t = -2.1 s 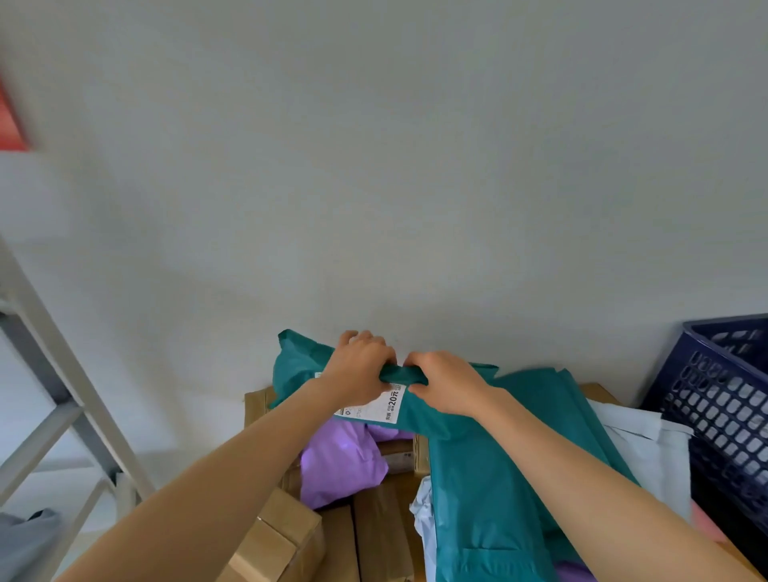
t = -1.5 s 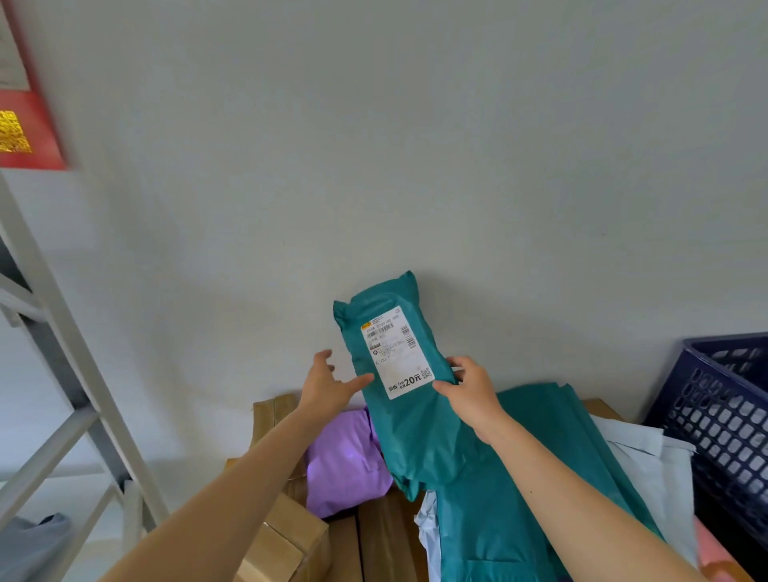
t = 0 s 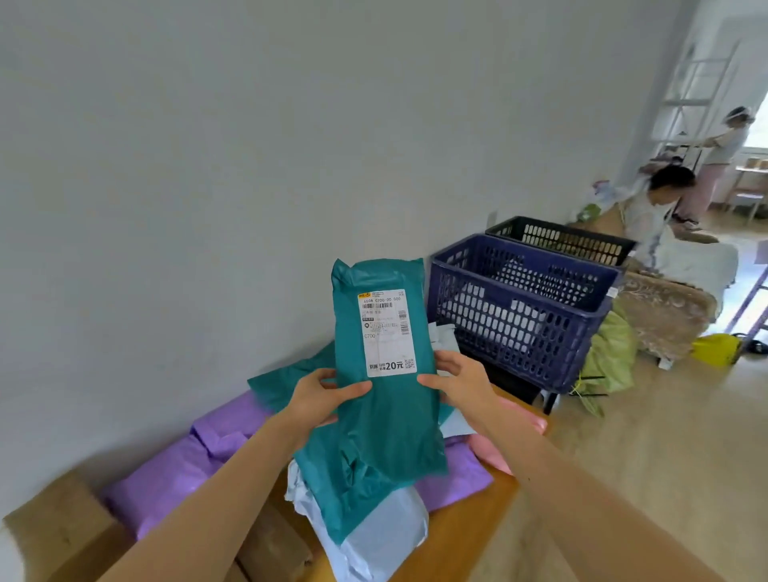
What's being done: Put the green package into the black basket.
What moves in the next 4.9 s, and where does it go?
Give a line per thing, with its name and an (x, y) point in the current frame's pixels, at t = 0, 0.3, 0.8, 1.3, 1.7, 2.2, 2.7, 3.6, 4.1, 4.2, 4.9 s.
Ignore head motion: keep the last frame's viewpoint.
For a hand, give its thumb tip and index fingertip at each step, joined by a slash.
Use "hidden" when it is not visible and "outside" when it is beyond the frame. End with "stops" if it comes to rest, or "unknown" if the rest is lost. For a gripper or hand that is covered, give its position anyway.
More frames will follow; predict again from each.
narrow green package with yellow-marked label: (386, 372) (509, 360) (701, 359) (741, 326) (713, 276) (677, 240) (654, 221) (574, 237) (548, 261) (545, 265) (538, 276)
left hand: (370, 380)/(347, 370) (483, 367)/(456, 358) (670, 365)/(620, 356) (710, 330)/(671, 325) (695, 277)/(664, 281) (658, 246)/(639, 251) (632, 226)/(617, 236) (555, 244)/(549, 250) (530, 264)/(521, 277) (527, 268)/(517, 282) (528, 284)/(514, 293)
right hand: (417, 381)/(426, 357) (528, 375)/(537, 355) (704, 375)/(704, 360) (747, 338)/(743, 330) (720, 284)/(718, 281) (671, 246)/(667, 244) (636, 228)/(629, 227) (562, 246)/(556, 245) (542, 268)/(534, 268) (541, 271)/(533, 270) (539, 284)/(529, 285)

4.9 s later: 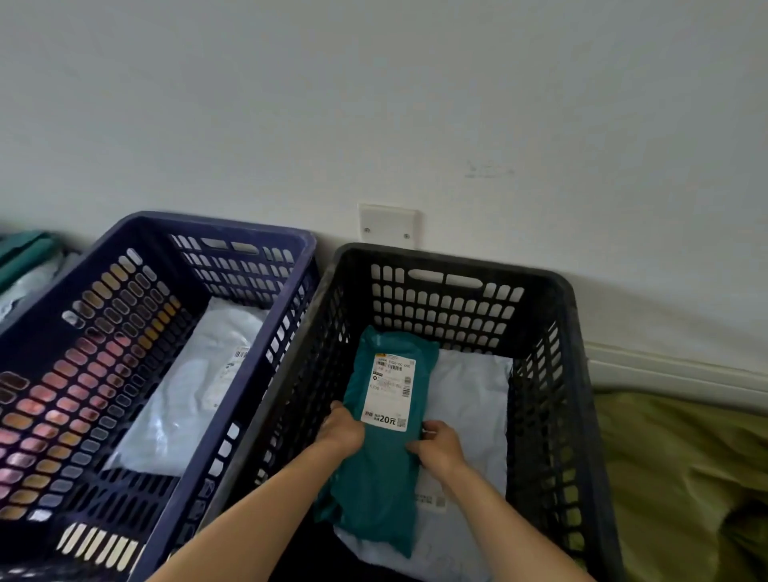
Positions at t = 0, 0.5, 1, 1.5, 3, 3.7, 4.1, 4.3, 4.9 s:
narrow green package with yellow-marked label: (382, 434) (359, 425) (359, 425) hidden hidden hidden hidden hidden hidden
left hand: (368, 423)/(340, 404) (341, 337)/(339, 307) (82, 279)/(96, 229) outside outside outside outside outside outside
right hand: (409, 452)/(419, 432) (396, 349)/(412, 321) (218, 288)/(230, 264) outside outside outside outside outside outside

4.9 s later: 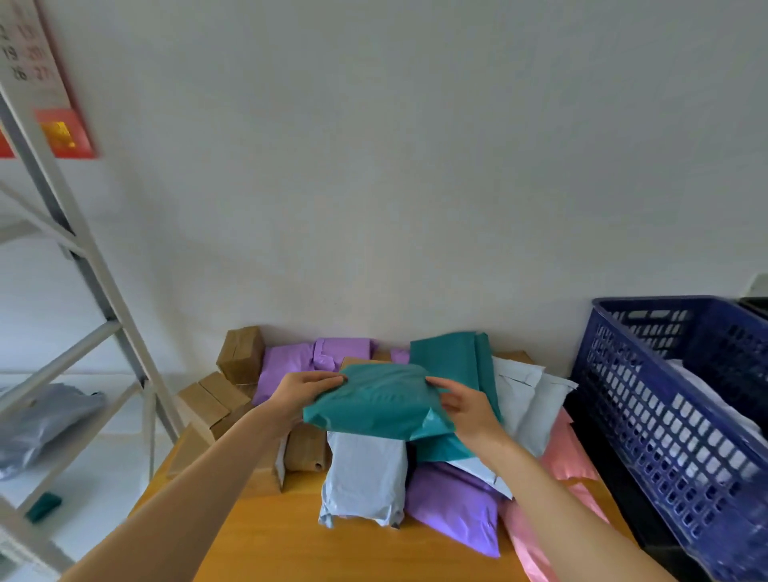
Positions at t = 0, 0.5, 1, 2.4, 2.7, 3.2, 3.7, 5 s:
long green package with white label: (379, 402) (356, 361) (351, 398) (428, 492) (587, 557) outside outside outside
left hand: (343, 379)/(343, 380) (313, 349)/(315, 337) (321, 334)/(319, 335) (428, 425)/(421, 390) (574, 472)/(554, 427) outside outside outside
right hand: (442, 418)/(430, 388) (398, 356)/(402, 355) (402, 348)/(402, 342) (492, 461)/(503, 427) (667, 527)/(689, 495) outside outside outside

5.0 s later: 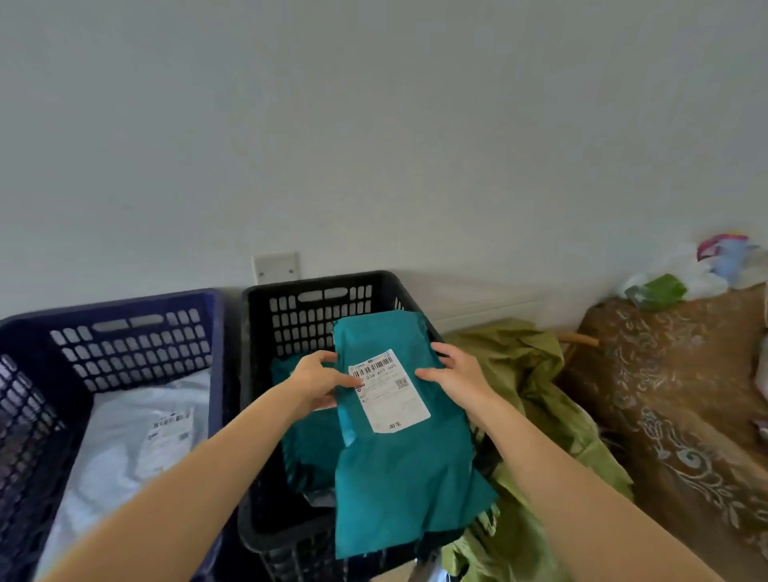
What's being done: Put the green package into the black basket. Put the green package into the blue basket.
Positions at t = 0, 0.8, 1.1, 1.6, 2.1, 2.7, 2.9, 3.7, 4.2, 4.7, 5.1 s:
long green package with white label: (402, 430) (380, 394) (377, 393) (370, 396) (372, 397) (372, 397) (372, 397) (372, 397) hidden hidden hidden
left hand: (362, 386)/(344, 361) (352, 383)/(333, 367) (354, 387)/(338, 371) (348, 389)/(338, 369) (350, 387)/(339, 375) (339, 390)/(328, 373) (335, 381)/(324, 361) (114, 450)/(78, 402) outside unknown
right hand: (416, 371)/(429, 343) (372, 367)/(384, 344) (372, 372)/(382, 346) (364, 383)/(372, 354) (350, 399)/(349, 373) (362, 387)/(363, 358) (360, 377)/(366, 349) (228, 381)/(226, 342) outside outside outside

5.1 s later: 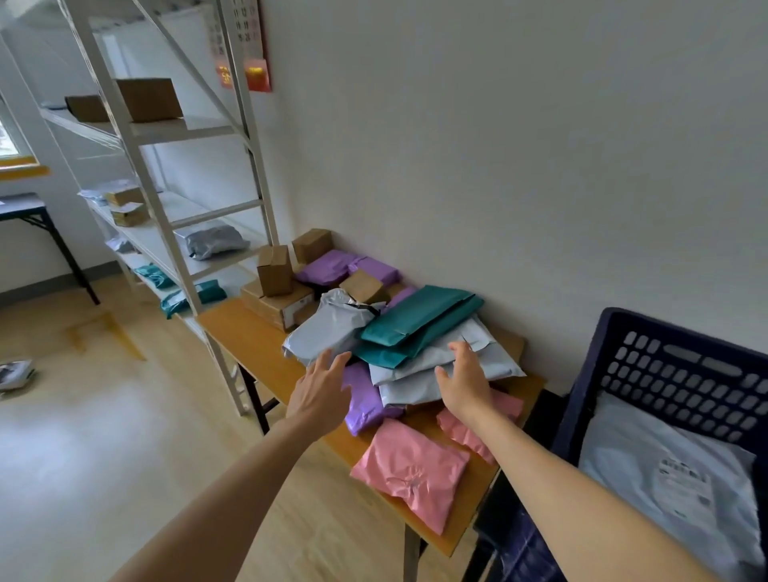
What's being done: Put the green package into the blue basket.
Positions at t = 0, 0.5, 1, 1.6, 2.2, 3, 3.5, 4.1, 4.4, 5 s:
flat green package with white label: (414, 316) (414, 316) (412, 317) (405, 306) (385, 301) (360, 308) (305, 304) (279, 285) (284, 267) (275, 281)
left hand: (350, 381)/(350, 344) (357, 330)/(361, 314) (373, 314)/(383, 302) (393, 296)/(400, 299) (381, 289)/(380, 289) (329, 276)/(336, 277) (287, 272)/(302, 277) (251, 251)/(241, 210) (239, 270)/(254, 268) (229, 258)/(240, 250)
right hand: (440, 363)/(450, 342) (423, 335)/(429, 323) (414, 324)/(428, 316) (402, 304)/(401, 299) (372, 293)/(372, 289) (369, 316)/(402, 306) (292, 282)/(298, 279) (268, 268)/(271, 272) (264, 258)/(264, 261) (252, 285)/(256, 268)

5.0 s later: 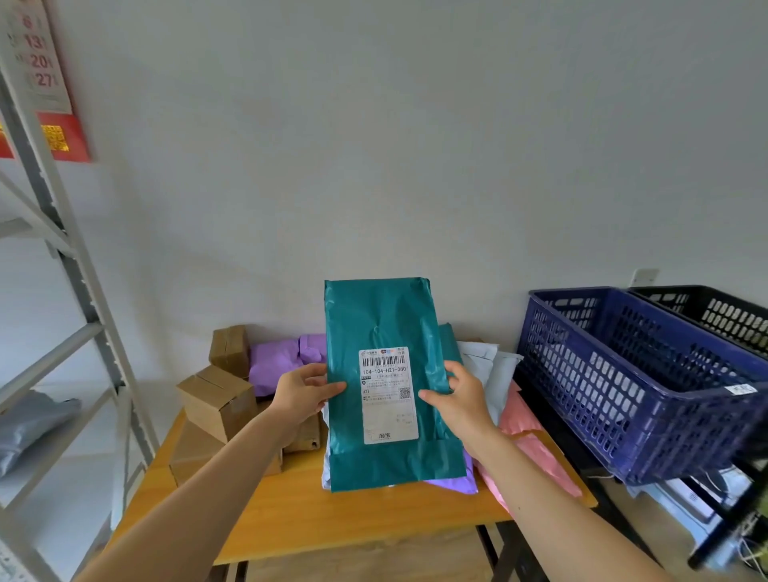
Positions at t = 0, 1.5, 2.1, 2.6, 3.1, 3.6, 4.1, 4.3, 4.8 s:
flat green package with white label: (389, 384) outside outside (687, 332) (636, 348) (609, 365) (609, 365) (609, 367) (626, 353)
left hand: (345, 385)/(336, 372) (714, 415)/(692, 398) (720, 369)/(700, 360) (641, 331)/(629, 327) (599, 353)/(590, 351) (579, 374)/(569, 372) (578, 372)/(570, 370) (586, 378)/(572, 375) (581, 325)/(569, 318)
right hand: (421, 392)/(427, 370) outside outside (707, 333)/(703, 321) (653, 349)/(643, 340) (633, 364)/(619, 357) (620, 364)/(612, 352) (617, 365)/(611, 353) (609, 324)/(600, 312)

